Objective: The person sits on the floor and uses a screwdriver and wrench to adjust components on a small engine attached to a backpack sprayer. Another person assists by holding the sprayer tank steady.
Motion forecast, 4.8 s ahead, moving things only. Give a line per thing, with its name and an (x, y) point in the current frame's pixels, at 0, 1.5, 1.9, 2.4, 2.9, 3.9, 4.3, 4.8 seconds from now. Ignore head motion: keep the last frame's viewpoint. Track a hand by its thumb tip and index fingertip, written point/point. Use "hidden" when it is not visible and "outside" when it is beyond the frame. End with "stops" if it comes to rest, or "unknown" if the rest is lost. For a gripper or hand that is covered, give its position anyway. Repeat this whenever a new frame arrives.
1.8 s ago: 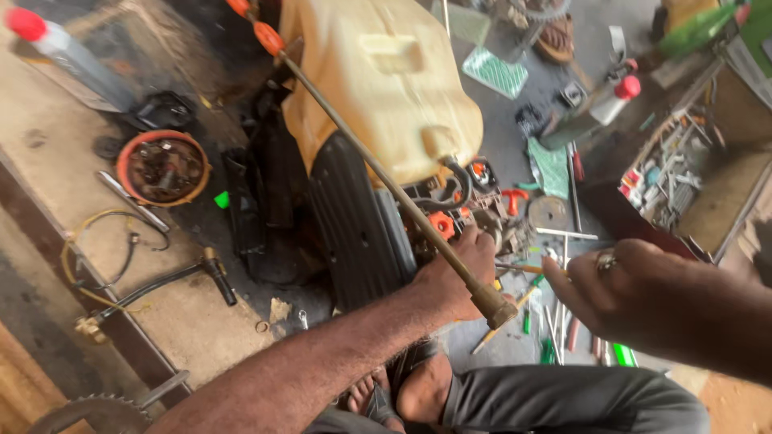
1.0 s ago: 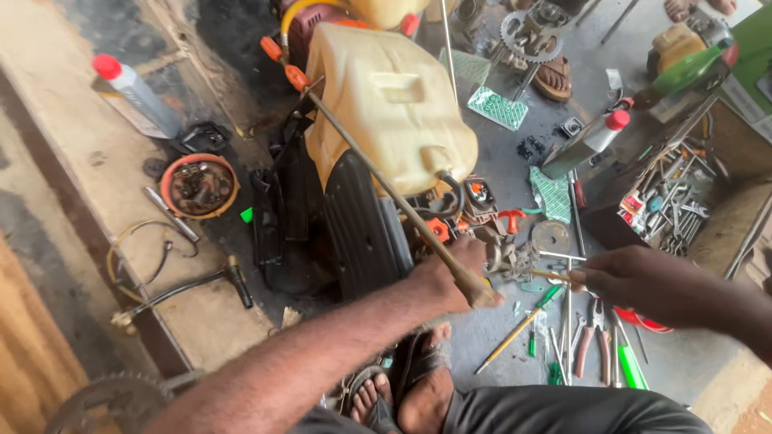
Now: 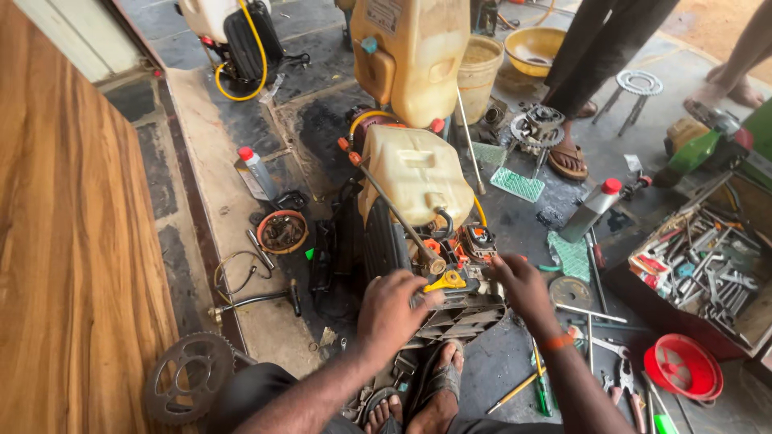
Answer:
backpack sprayer with cream tank and orange engine: (416, 223) (433, 249) (418, 224) (403, 231) (419, 217) (409, 218) stops
left hand: (432, 296)/(413, 279) (388, 359)/(355, 329) (363, 320)/(338, 289) (313, 302)/(311, 287) (395, 260)/(339, 251) (435, 334)/(442, 335) (435, 324)/(438, 324) (430, 317)/(433, 314)
right hand: (496, 261)/(495, 266) (421, 382)/(442, 346) (445, 311)/(448, 285) (520, 280)/(509, 275) (496, 313)/(493, 314) (453, 341)/(457, 341) (452, 335)/(456, 333) (445, 327)/(447, 325)

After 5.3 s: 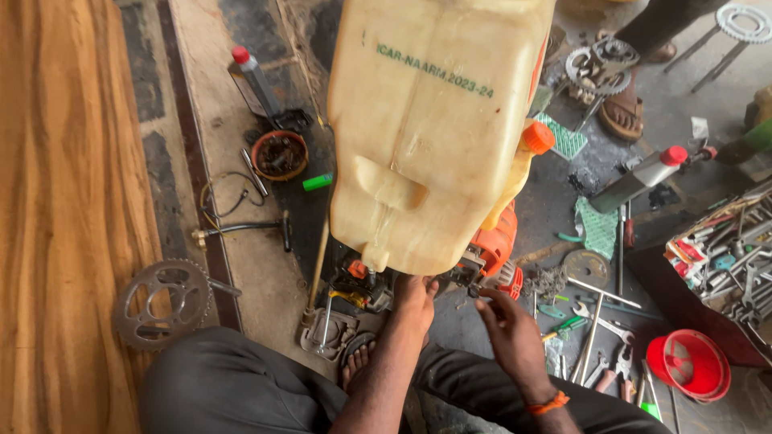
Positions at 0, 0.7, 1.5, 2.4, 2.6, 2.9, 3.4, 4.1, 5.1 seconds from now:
backpack sprayer with cream tank and orange engine: (425, 157) (421, 191) (423, 167) (427, 157) (428, 157) (431, 159) (425, 162) (427, 147) (435, 142)
left hand: (421, 259)/(420, 255) (423, 243)/(414, 236) (421, 236)/(411, 231) (423, 241)/(418, 240) (425, 241)/(418, 242) (427, 241)/(419, 243) (427, 240)/(418, 243) (430, 238)/(422, 244) (428, 245)/(425, 246)
right hand: (478, 304)/(484, 293) (487, 326)/(490, 320) (495, 328)/(495, 323) (494, 324)/(495, 320) (493, 324)/(494, 320) (493, 323)/(495, 319) (493, 325)/(494, 321) (492, 325)/(493, 323) (499, 324)/(501, 323)

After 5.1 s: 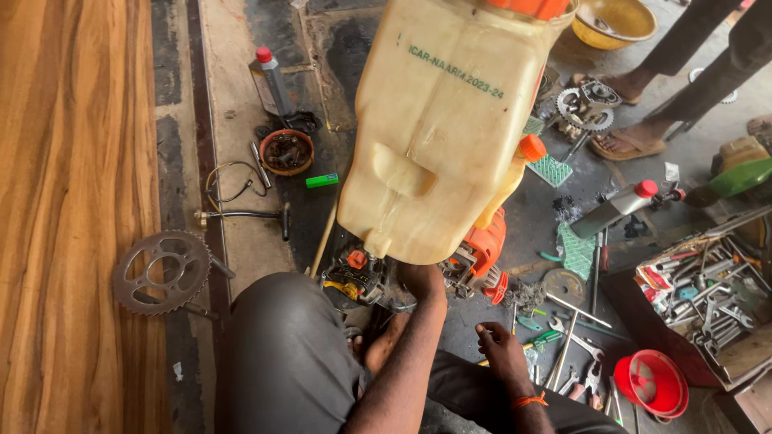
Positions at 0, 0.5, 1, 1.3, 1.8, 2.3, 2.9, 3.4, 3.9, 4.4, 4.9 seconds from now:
backpack sprayer with cream tank and orange engine: (434, 151) (448, 144) (425, 161) (427, 161) (420, 163) (424, 188) (448, 168) (453, 157) (460, 179) (452, 177) (469, 194)
left hand: (420, 245)/(416, 247) (413, 238)/(414, 239) (357, 224)/(369, 215) (344, 229)/(359, 216) (334, 238)/(351, 220) (334, 262)/(356, 246) (374, 219)/(373, 210) (424, 247)/(407, 230) (405, 236)/(402, 230) (407, 233)/(406, 230) (346, 228)/(342, 224)
right hand: (479, 326)/(481, 326) (456, 378)/(477, 379) (441, 404)/(467, 401) (452, 395)/(471, 397) (452, 360)/(455, 351) (454, 311)/(455, 301) (455, 331)/(459, 323) (434, 312)/(439, 297) (416, 300)/(438, 264) (408, 293)/(435, 250) (473, 383)/(481, 361)

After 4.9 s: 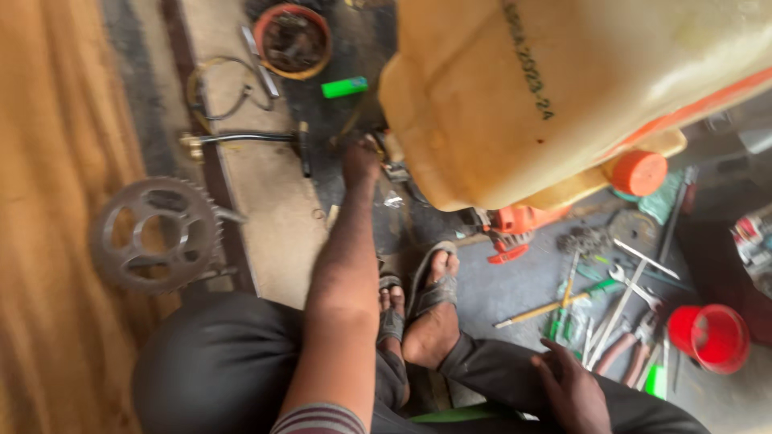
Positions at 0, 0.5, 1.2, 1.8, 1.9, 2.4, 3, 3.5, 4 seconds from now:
backpack sprayer with cream tank and orange engine: (543, 108) (520, 136) (526, 131) (490, 118) (488, 116) (496, 121) (501, 121) (527, 102) (530, 90)
left hand: (375, 144)/(368, 137) (368, 153)/(363, 141) (368, 150)/(368, 154) (440, 160)/(430, 164) (443, 156)/(431, 159) (455, 154)/(433, 147) (455, 175)/(452, 164) (465, 186)/(464, 178) (481, 190)/(471, 175)
right hand: (531, 355)/(540, 328) (507, 349)/(517, 335) (507, 353)/(516, 339) (512, 357)/(520, 337) (512, 361)/(520, 340) (513, 363)/(522, 343) (512, 360)/(519, 339) (503, 351)/(508, 325) (465, 356)/(467, 341)

